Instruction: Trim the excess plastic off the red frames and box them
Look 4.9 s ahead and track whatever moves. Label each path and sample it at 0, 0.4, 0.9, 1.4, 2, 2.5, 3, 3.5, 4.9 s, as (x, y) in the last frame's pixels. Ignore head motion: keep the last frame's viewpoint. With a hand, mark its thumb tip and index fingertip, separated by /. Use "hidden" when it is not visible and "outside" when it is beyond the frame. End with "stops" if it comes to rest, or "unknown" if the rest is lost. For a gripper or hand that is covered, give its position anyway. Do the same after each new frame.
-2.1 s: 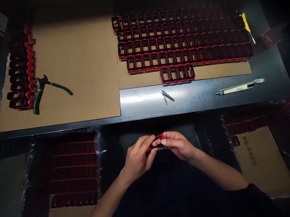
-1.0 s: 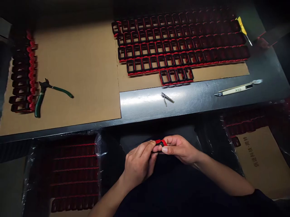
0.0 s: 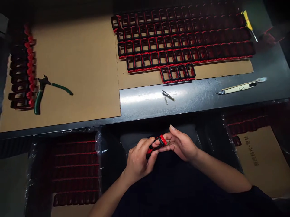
right hand: (170, 124)/(158, 144) (164, 129)/(159, 146) (163, 153)/(154, 141) (185, 141)/(177, 131) (168, 143)/(162, 139) (160, 147)/(157, 148) (156, 138)/(161, 147) (166, 143)/(162, 142) (163, 155)/(165, 151)

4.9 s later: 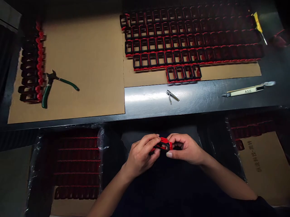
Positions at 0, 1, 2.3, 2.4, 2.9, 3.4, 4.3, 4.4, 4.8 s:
red and black plastic frame: (166, 145) (164, 143) (160, 143) (160, 143) (163, 141) (162, 141) (161, 142) (159, 141) (158, 143)
left hand: (157, 147)/(161, 140) (155, 146)/(159, 141) (161, 151)/(157, 131) (162, 152)/(157, 131) (162, 148)/(158, 140) (160, 148)/(158, 139) (166, 160)/(157, 129) (167, 157)/(156, 129) (163, 151)/(154, 131)
right hand: (166, 154)/(168, 151) (167, 150)/(164, 147) (166, 155)/(161, 152) (165, 156)/(161, 152) (168, 138)/(169, 145) (167, 140)/(166, 143) (164, 154)/(164, 151) (164, 154)/(163, 151) (174, 117)/(175, 115)

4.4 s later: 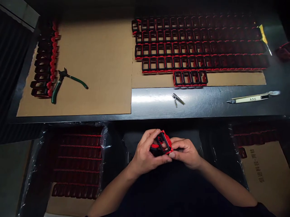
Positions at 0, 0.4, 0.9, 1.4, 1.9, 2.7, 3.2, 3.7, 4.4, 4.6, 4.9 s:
red and black plastic frame: (164, 143) (163, 144) (164, 144) (162, 144) (162, 142) (166, 151) (166, 152) (166, 152) (165, 152) (164, 151) (152, 151)
red and black plastic frame: (155, 149) (154, 150) (154, 151) (152, 150) (152, 148) (154, 155) (153, 156) (154, 156) (153, 156) (154, 155) (143, 153)
silver nail clipper: (178, 99) (178, 99) (171, 98) (168, 99) (170, 106) (179, 155) (178, 156) (178, 156) (176, 158) (174, 158) (182, 121)
left hand: (171, 159)/(162, 130) (168, 153)/(160, 133) (170, 156)/(159, 131) (169, 157)/(160, 132) (168, 153)/(159, 130) (170, 175)/(162, 137) (170, 176)/(162, 138) (171, 174)/(162, 137) (170, 175)/(162, 138) (171, 168)/(162, 135) (158, 172)/(149, 137)
right hand: (169, 155)/(168, 153) (180, 120)/(180, 118) (173, 104)/(181, 99) (167, 102)/(173, 93) (173, 110)/(171, 110) (180, 162)/(177, 162) (176, 164)/(175, 165) (176, 165)/(175, 164) (178, 164)/(173, 165) (176, 164)/(171, 164) (182, 128)/(182, 128)

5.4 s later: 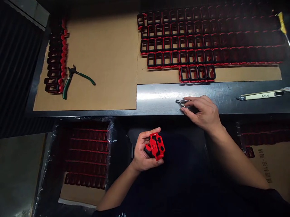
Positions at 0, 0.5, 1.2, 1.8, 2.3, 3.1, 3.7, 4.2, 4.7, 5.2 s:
red and black plastic frame: (157, 146) (159, 148) (166, 146) (277, 154) (256, 152) stops
red and black plastic frame: (148, 149) (150, 150) (156, 149) (168, 135) (173, 133) (172, 139) (172, 142) (170, 141) stops
left hand: (164, 165)/(153, 135) (166, 167)/(152, 132) (175, 164)/(165, 131) (178, 136)/(171, 121) (179, 130)/(175, 123) (176, 154)/(169, 122) (172, 154)/(168, 124) (170, 151)/(168, 132) (174, 153)/(169, 135) (178, 155)/(170, 132)
right hand: (183, 107)/(184, 107) (179, 132)/(177, 132) (172, 148)/(164, 149) (269, 142)/(269, 143) (236, 142)/(233, 138) (171, 148)/(173, 152) (179, 145)/(173, 141) (173, 148)/(170, 147) stops

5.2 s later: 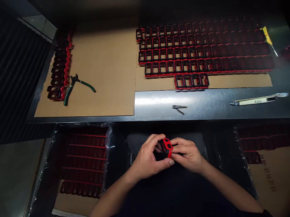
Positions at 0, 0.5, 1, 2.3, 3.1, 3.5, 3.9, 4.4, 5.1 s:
red and black plastic frame: (166, 147) (168, 149) (169, 150) (170, 148) (168, 142) (163, 141) (160, 146) (165, 150) (166, 153)
silver nail clipper: (179, 108) (179, 108) (179, 108) (179, 108) (179, 108) (179, 108) (179, 108) (179, 147) (178, 157)
left hand: (174, 162)/(166, 137) (169, 159)/(167, 137) (167, 156)/(169, 138) (168, 159)/(159, 131) (165, 150)/(162, 135) (168, 150)/(158, 127) (159, 154)/(154, 130) (167, 161)/(163, 134) (171, 171)/(165, 138)
right hand: (169, 153)/(165, 155) (170, 150)/(166, 148) (173, 147)/(167, 146) (172, 152)/(171, 147) (167, 150)/(169, 147) (165, 147)/(162, 149) (180, 113)/(182, 106) (181, 154)/(178, 151) (175, 165)/(173, 164)

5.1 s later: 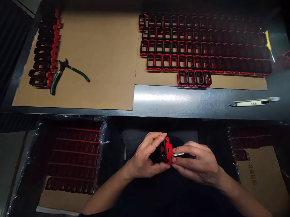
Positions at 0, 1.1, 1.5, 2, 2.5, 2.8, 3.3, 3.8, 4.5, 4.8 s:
red and black plastic frame: (167, 151) (166, 150) (153, 147) (160, 149) (164, 155) (164, 156) (164, 157) (166, 158) stops
silver nail clipper: (178, 155) (174, 158) (181, 105) (181, 103) stops
left hand: (171, 168)/(167, 136) (170, 171)/(164, 135) (159, 165)/(148, 137) (167, 165)/(155, 139) (166, 166)/(164, 149) (166, 166)/(165, 149) (166, 164)/(165, 149) (166, 165)/(167, 151) (165, 165)/(165, 151) (165, 167)/(164, 151)
right hand: (175, 163)/(173, 161) (174, 164)/(171, 164) (181, 110)/(183, 105) (167, 148)/(159, 141) (166, 152)/(163, 158) (167, 154)/(163, 158) (168, 155)/(163, 159) (168, 154)/(167, 160) (166, 153)/(164, 160) (170, 156)/(171, 164)

